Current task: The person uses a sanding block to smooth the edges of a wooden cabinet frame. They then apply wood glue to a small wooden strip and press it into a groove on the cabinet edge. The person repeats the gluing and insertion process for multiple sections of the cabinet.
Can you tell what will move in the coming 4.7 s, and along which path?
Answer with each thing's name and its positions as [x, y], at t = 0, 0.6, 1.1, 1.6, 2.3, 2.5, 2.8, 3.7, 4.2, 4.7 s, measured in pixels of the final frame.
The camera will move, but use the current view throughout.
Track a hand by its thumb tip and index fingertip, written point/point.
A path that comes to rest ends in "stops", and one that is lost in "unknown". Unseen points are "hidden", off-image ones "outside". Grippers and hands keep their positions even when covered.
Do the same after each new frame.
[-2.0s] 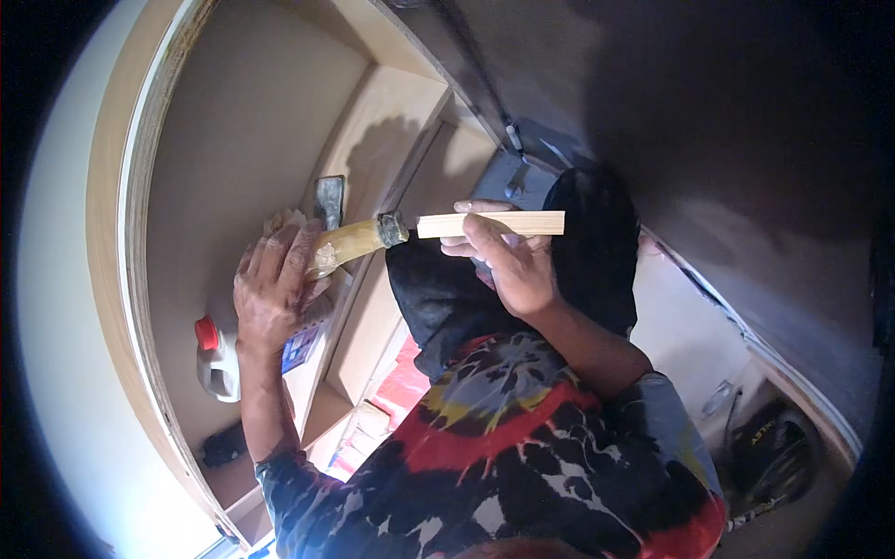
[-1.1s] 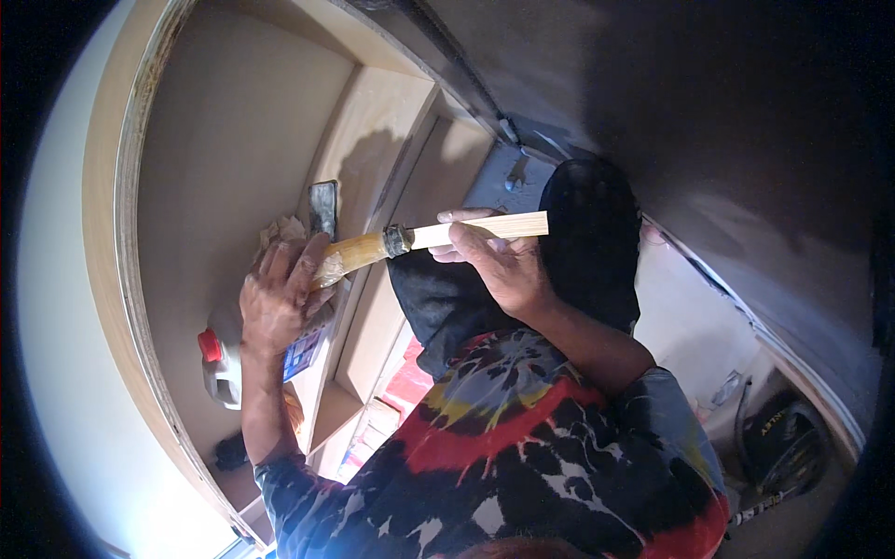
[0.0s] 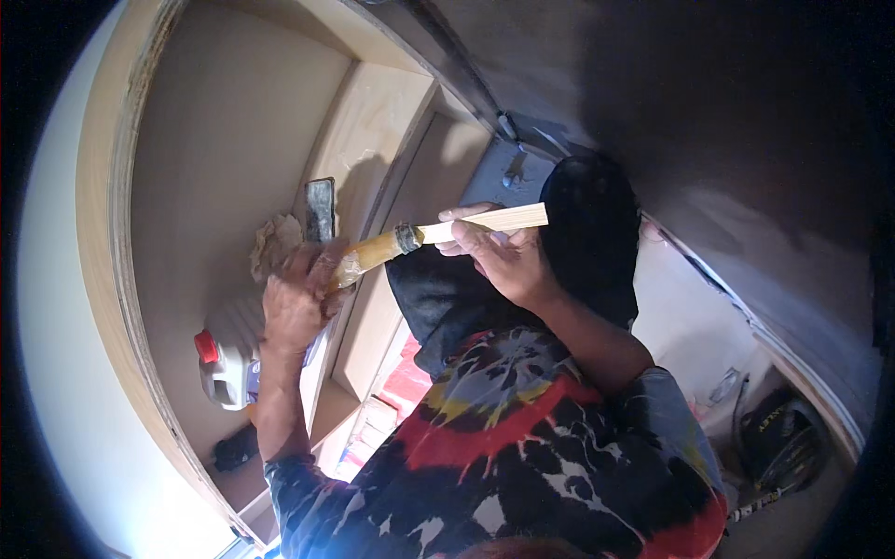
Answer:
small bottle of yellow glue: [368, 254] [314, 206] [316, 211] [325, 208] stops
thin wooden strip: [481, 224] [453, 123] outside outside outside outside outside outside hidden outside
left hand: [342, 291]/[340, 240] [344, 205]/[308, 198] [340, 201]/[305, 206] [347, 200]/[312, 203] stops
right hand: [458, 230]/[446, 219] [433, 123]/[411, 86] unknown

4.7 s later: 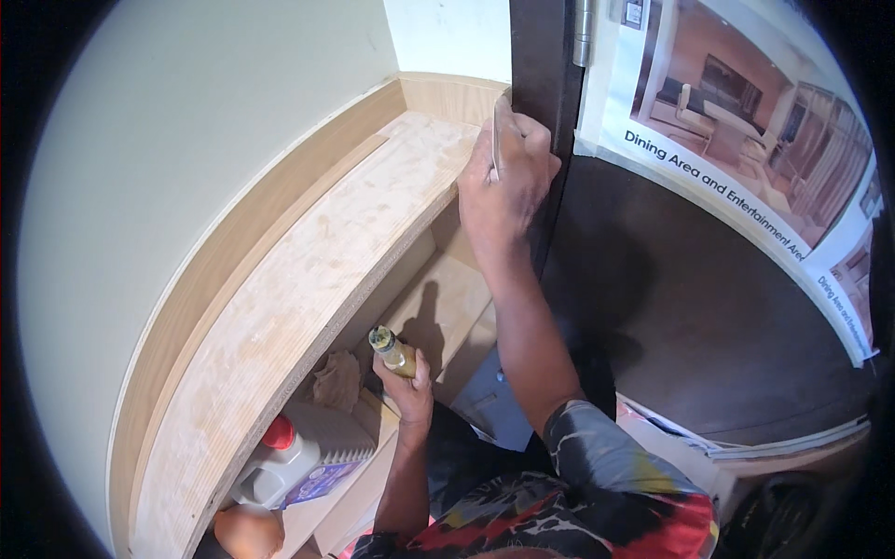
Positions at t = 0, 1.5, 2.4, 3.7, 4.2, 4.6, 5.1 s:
small bottle of yellow glue: [396, 354] [443, 360] [429, 370] [424, 379] [436, 378] stops
thin wooden strip: [495, 137] [545, 352] [536, 367] stops
left hand: [420, 352]/[382, 345] [399, 375]/[416, 336] [383, 390]/[406, 345] [383, 399]/[398, 359] [406, 400]/[414, 358] [411, 402]/[419, 362] [418, 401]/[415, 361]
right hand: [475, 154]/[504, 101] [538, 353]/[526, 350] [526, 367]/[515, 362] [514, 373]/[502, 372] [516, 375]/[503, 376] [518, 375]/[507, 374] [522, 375]/[510, 372]

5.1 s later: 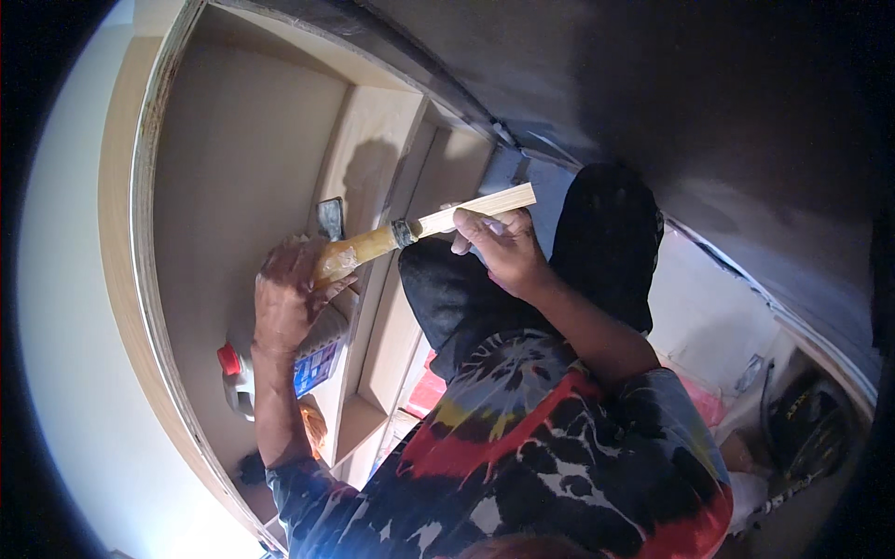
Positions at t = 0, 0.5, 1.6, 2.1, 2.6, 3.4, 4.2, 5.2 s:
small bottle of yellow glue: [358, 250] [362, 255] [380, 265] [386, 263] [372, 235] [329, 226] [337, 224] [337, 222]
thin wooden strip: [475, 210] [477, 209] [480, 206] [480, 206] [437, 193] [263, 36] [284, 49] [280, 30]
left hand: [344, 282]/[321, 243] [353, 285]/[331, 251] [380, 293]/[356, 264] [387, 289]/[363, 262] [381, 256]/[349, 243] [354, 220]/[325, 217] [358, 219]/[330, 216] [361, 218]/[330, 216]
right hand: [459, 220]/[450, 215] [461, 218]/[450, 214] [463, 216]/[457, 221] [461, 219]/[456, 222] [435, 191]/[417, 191] [254, 30]/[232, 10] [277, 37]/[255, 15] [264, 31]/[257, 4]

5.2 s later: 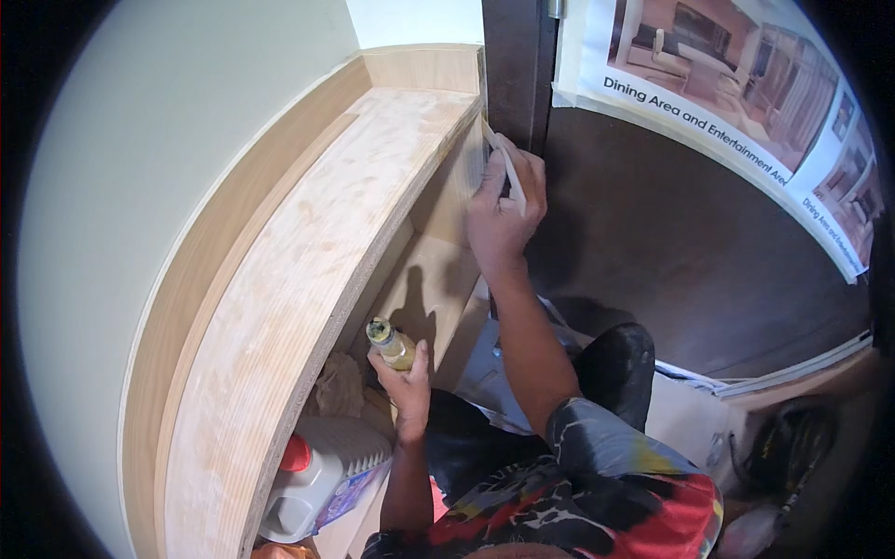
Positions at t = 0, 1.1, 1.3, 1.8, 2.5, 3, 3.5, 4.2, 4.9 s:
thin wooden strip: [506, 165] [488, 158] [499, 149] [502, 141] [484, 125] [510, 127] [502, 134] [485, 96] [525, 121]
right hand: [494, 158]/[500, 136] [480, 146]/[487, 119] [491, 142]/[496, 118] [492, 132]/[500, 106] [475, 115]/[481, 90] [485, 120]/[491, 99] [489, 122]/[494, 98] [473, 86]/[478, 63] [504, 114]/[505, 103]

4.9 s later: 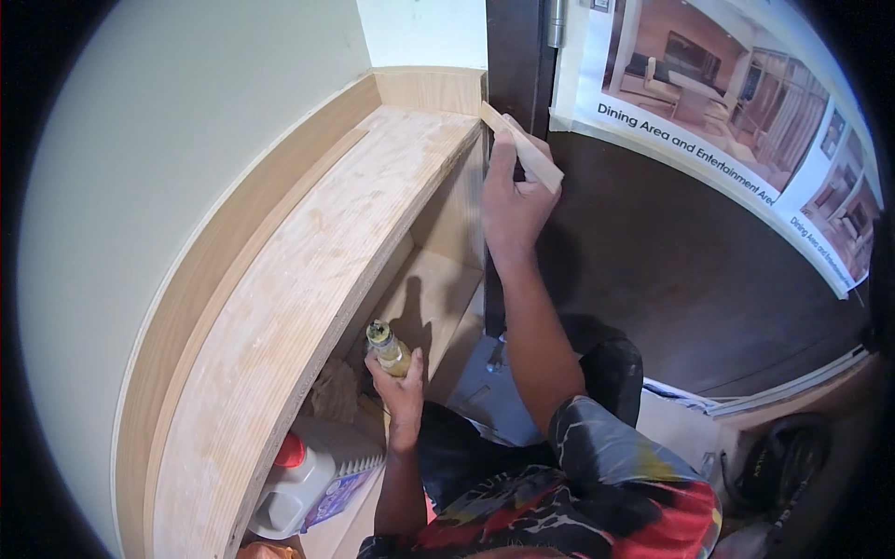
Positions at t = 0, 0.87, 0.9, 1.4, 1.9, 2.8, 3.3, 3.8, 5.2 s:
small bottle of yellow glue: [390, 349] [398, 337] [403, 337] [443, 336] [423, 348] [424, 368] [424, 370] [419, 358] [422, 366]
thin wooden strip: [523, 145] [514, 265] [516, 274] [535, 321] [523, 332] [504, 347] [505, 347] [496, 344] [504, 346]
left hand: [417, 351]/[383, 346] [423, 354]/[384, 340] [425, 356]/[386, 340] [411, 370]/[410, 329] [404, 381]/[392, 352] [397, 391]/[402, 353] [407, 388]/[402, 361] [411, 385]/[404, 343] [416, 388]/[406, 349]
right hand: [504, 139]/[506, 128] [505, 262]/[493, 258] [506, 273]/[495, 269] [524, 323]/[516, 327] [519, 330]/[505, 336] [496, 351]/[488, 355] [496, 349]/[486, 356] [489, 344]/[477, 350] [495, 347]/[484, 353]

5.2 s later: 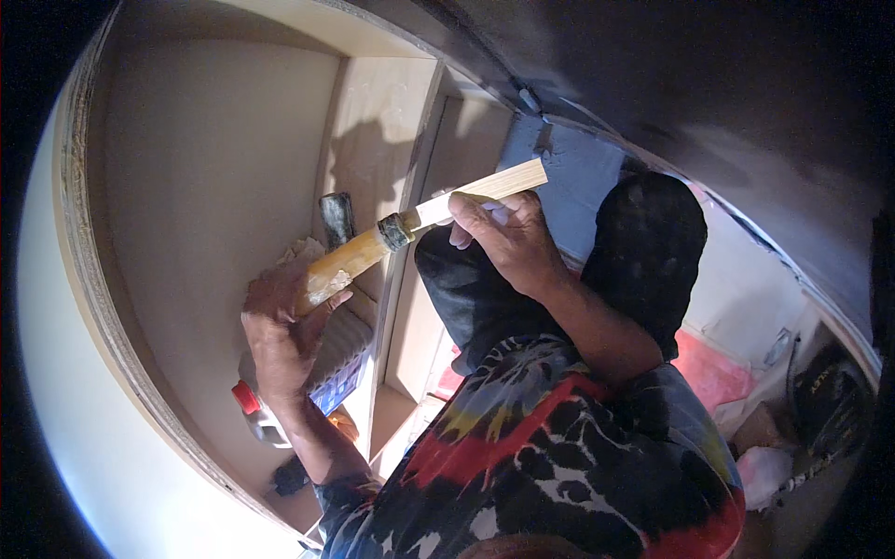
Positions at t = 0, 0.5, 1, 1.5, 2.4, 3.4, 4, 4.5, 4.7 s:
small bottle of yellow glue: [347, 261] [369, 265] [362, 223] [325, 234] [330, 226] stops
thin wooden strip: [477, 193] [485, 197] [459, 158] [313, 31] [305, 38] [286, 30] [331, 60] [314, 50] [295, 60]
left hand: [345, 294]/[314, 254] [372, 295]/[341, 267] [380, 248]/[347, 242] [351, 224]/[321, 225] [359, 220]/[324, 220] stops
right hand: [454, 204]/[446, 209] [461, 211]/[457, 216] [454, 158]/[428, 164] [289, 25]/outside [300, 26]/outside [279, 21]/outside [321, 45]/[303, 6] [308, 38]/[285, 3] [299, 47]/[270, 16]

